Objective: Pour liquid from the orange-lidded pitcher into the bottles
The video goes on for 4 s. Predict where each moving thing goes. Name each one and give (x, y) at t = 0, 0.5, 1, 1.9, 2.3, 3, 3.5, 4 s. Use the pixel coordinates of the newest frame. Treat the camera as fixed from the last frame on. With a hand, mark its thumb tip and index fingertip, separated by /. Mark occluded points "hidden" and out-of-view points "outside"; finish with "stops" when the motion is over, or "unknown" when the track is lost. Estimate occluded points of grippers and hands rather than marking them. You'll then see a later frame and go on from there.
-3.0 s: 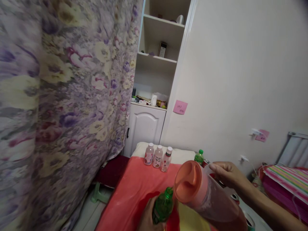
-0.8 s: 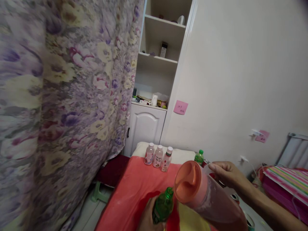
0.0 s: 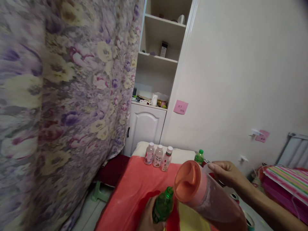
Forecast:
orange-lidded pitcher: (208, 198) (207, 198) (206, 199) (195, 201) (200, 196) (202, 198) (203, 200) (201, 202)
green plastic bottle: (163, 207) (163, 206) (162, 206) (160, 208) (158, 202) (160, 199) (162, 199) hidden
left hand: (165, 223)/(164, 196) (165, 224)/(164, 197) (164, 225)/(164, 197) (164, 220)/(159, 195) (163, 212)/(157, 193) (164, 206)/(156, 189) (166, 204)/(159, 189) unknown
right hand: (207, 164)/(218, 179) (207, 164)/(218, 179) (207, 165)/(217, 180) (219, 179)/(222, 196) (226, 192)/(225, 202) unknown

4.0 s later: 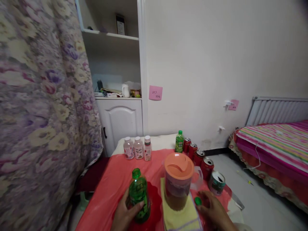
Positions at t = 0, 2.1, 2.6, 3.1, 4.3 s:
green bottle cap: (198, 201) (141, 189) (140, 189) (141, 187) (143, 182)
right hand: (200, 206)/(198, 194) (150, 196)/(134, 190) (148, 192)/(129, 193) (144, 193)/(135, 194) (143, 191)/(134, 184)

